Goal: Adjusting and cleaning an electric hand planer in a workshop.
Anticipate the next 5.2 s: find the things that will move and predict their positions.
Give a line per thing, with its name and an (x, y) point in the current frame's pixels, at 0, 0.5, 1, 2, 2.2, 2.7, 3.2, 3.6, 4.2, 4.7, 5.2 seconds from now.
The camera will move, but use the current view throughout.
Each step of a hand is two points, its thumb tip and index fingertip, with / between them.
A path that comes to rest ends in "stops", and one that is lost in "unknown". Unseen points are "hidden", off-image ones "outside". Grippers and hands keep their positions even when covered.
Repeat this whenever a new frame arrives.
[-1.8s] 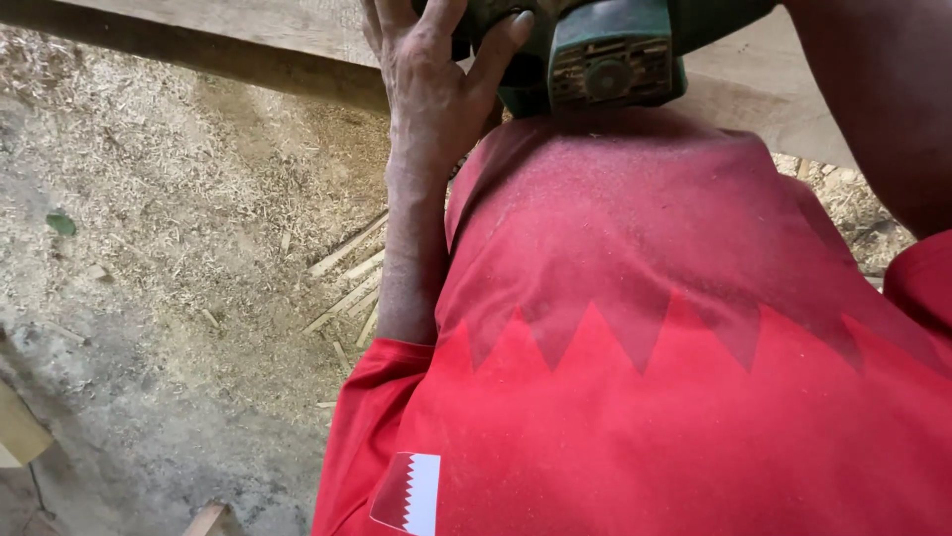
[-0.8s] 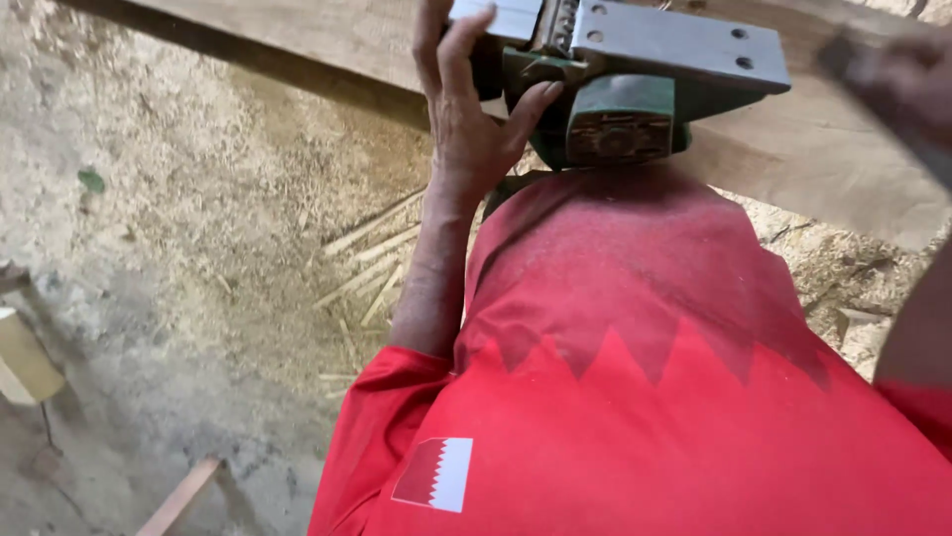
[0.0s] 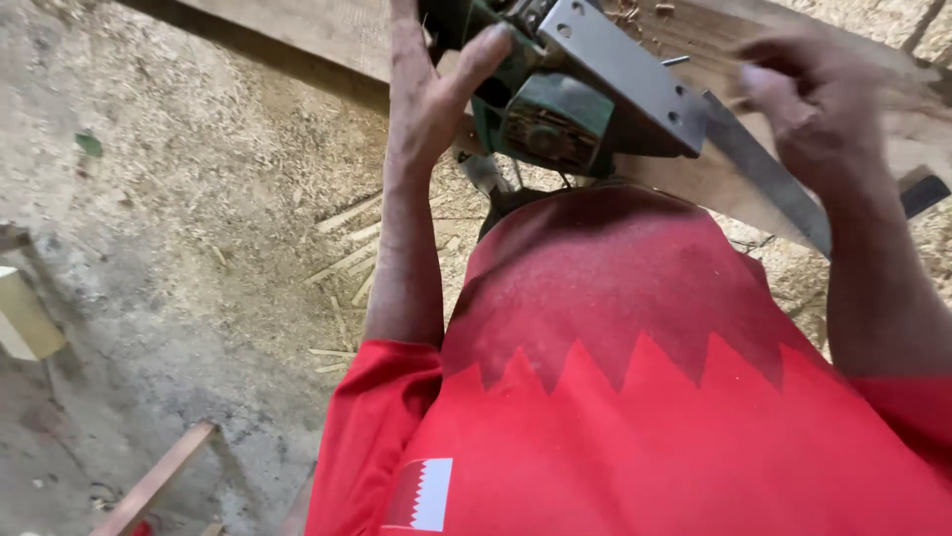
green electric hand planer: (562, 77) (564, 47) (556, 36) (544, 27) (540, 34) (536, 38) (530, 45) (519, 38) stops
T-handle socket wrench: (674, 61) (674, 61) (674, 61) (674, 61) (674, 61) (644, 46) outside (595, 5) outside outside outside
left hand: (508, 49)/outside (514, 32)/outside (510, 23)/outside (501, 17)/outside (500, 8)/outside (485, 13)/outside (487, 33)/outside stops
right hand: (760, 75)/(748, 58) (628, 151)/(656, 72) (629, 144)/(657, 63) outside (727, 28)/(725, 30) (695, 35)/(689, 42) outside (627, 0)/outside outside outside outside

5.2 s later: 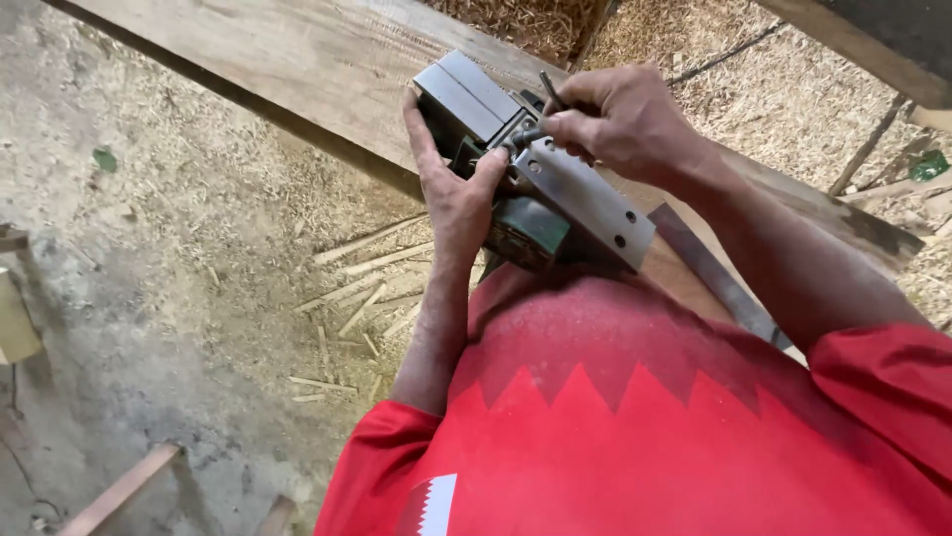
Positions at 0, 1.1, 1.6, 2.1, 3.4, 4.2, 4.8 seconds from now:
T-handle socket wrench: (541, 128) (543, 121) (527, 136) (522, 140) (525, 140) (576, 89) (541, 115)
right hand: (555, 123)/(551, 120) (560, 97)/(550, 111) (547, 129)/(537, 122) (532, 144)/(517, 124) (532, 118)/(540, 125) (600, 83)/(592, 93) (555, 121)/(537, 111)

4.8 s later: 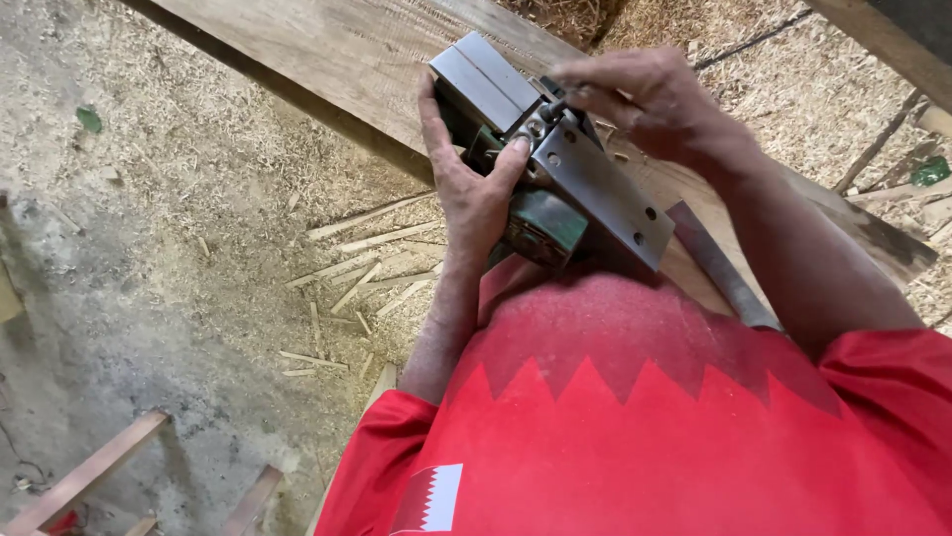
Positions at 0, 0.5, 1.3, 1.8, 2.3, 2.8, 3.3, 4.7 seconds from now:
green electric hand planer: (544, 155) (543, 157) (545, 149) (541, 149) (527, 147) (535, 159) stops
T-handle socket wrench: (559, 101) (552, 110) (545, 125) (537, 122) (527, 126) (681, 157) (641, 192) (637, 197)
left hand: (519, 144)/(421, 72) (519, 143)/(422, 72) (507, 146)/(423, 73) (509, 143)/(422, 75) (508, 139)/(418, 77) (443, 171)/(388, 126) (492, 228)/(458, 169) (501, 199)/(457, 166)
right hand: (573, 108)/(556, 96) (548, 83)/(576, 97) (565, 120)/(556, 109) (533, 123)/(534, 114) (522, 82)/(536, 106) (636, 212)/(663, 145) (594, 264)/(640, 191) (594, 263)/(641, 192)

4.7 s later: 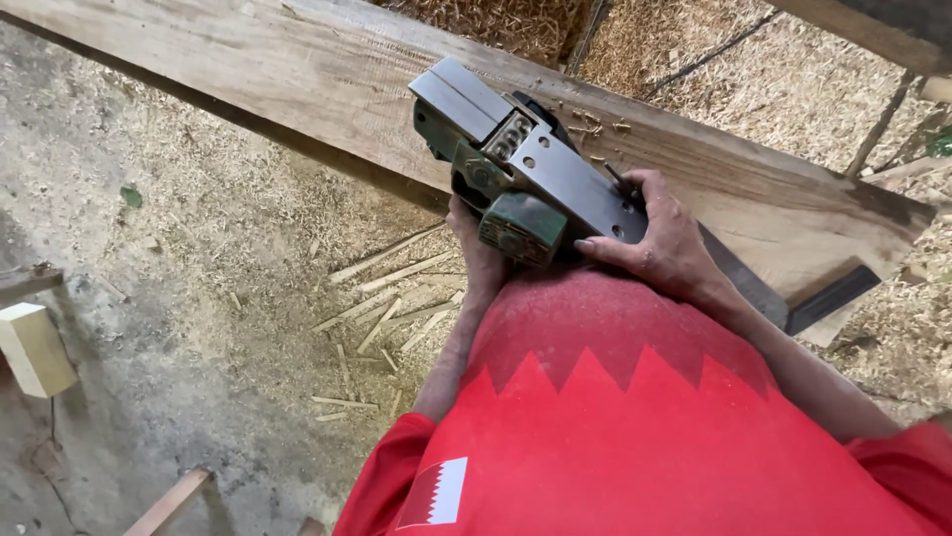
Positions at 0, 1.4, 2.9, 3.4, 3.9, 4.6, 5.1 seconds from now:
T-handle socket wrench: (620, 183) (687, 141) (539, 88) (514, 133) (634, 172) (647, 142) (657, 119)
left hand: (499, 206)/(457, 182) (466, 214)/(441, 187) (495, 156)/(407, 128) (494, 158)/(407, 124) (487, 158)/(418, 122) (504, 152)/(427, 111) (512, 156)/(434, 112)
right hand: (587, 248)/(625, 179) (673, 159)/(682, 152) (536, 97)/(534, 60) (534, 110)/(514, 112) (624, 145)/(617, 150) (597, 123)/(565, 109) (536, 152)/(526, 126)

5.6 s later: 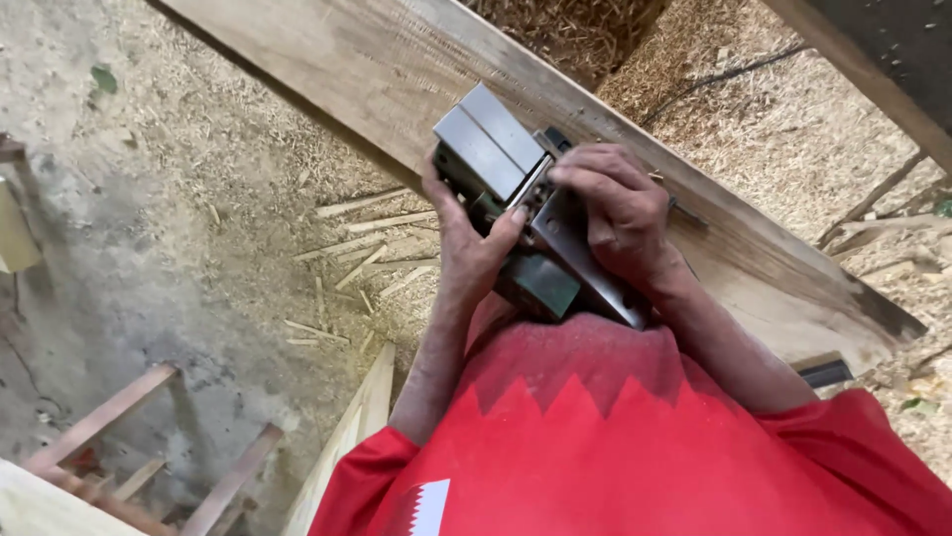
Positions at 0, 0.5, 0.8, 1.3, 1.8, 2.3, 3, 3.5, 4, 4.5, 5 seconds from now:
green electric hand planer: (535, 205) (532, 208) (535, 207) (536, 207) (534, 208) (532, 206) (528, 178) (526, 196) (512, 210) (519, 194) (522, 187)
left hand: (514, 218)/(434, 146) (493, 209)/(439, 147) (484, 208)/(433, 149) (493, 207)/(434, 148) (494, 209)/(435, 147) (510, 201)/(434, 150) (520, 195)/(436, 134) (484, 211)/(394, 162) (513, 288)/(482, 184) (545, 260)/(497, 195) (537, 259)/(503, 205)
right hand: (567, 200)/(547, 188) (567, 220)/(542, 195) (597, 201)/(574, 182) (602, 199)/(577, 176) (550, 193)/(553, 186) (544, 225)/(533, 188) (545, 202)/(536, 180) (583, 205)/(571, 181) (527, 198)/(514, 179) (522, 193)/(513, 174) (525, 204)/(514, 178)

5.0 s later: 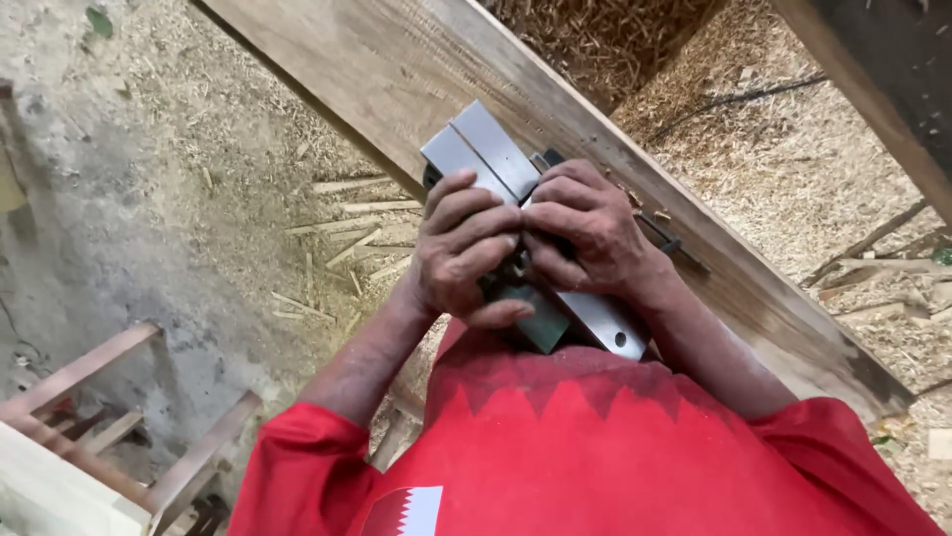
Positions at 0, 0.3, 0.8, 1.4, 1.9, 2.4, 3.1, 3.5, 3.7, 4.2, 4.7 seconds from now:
green electric hand planer: (528, 231) (534, 220) (525, 203) (523, 219) (514, 207) (533, 200) (528, 206) (529, 208) (538, 202) (508, 205) (497, 204)
left hand: (535, 303)/(506, 242) (531, 279)/(510, 248) (545, 245)/(501, 248) (481, 264)/(475, 220) (495, 210)/(478, 201) (522, 204)/(510, 200) (519, 220)/(509, 213) (508, 237)/(495, 229) (363, 270)/(324, 256) (474, 205)/(417, 154) (477, 207)/(404, 152)
right hand: (528, 241)/(520, 215) (534, 241)/(527, 218) (525, 241)/(525, 214) (631, 197)/(618, 182) (529, 214)/(512, 176) (533, 204)/(519, 175) (533, 201)/(518, 182) (551, 196)/(543, 189) (636, 152)/(630, 141) (561, 215)/(535, 184) (557, 198)/(538, 147)

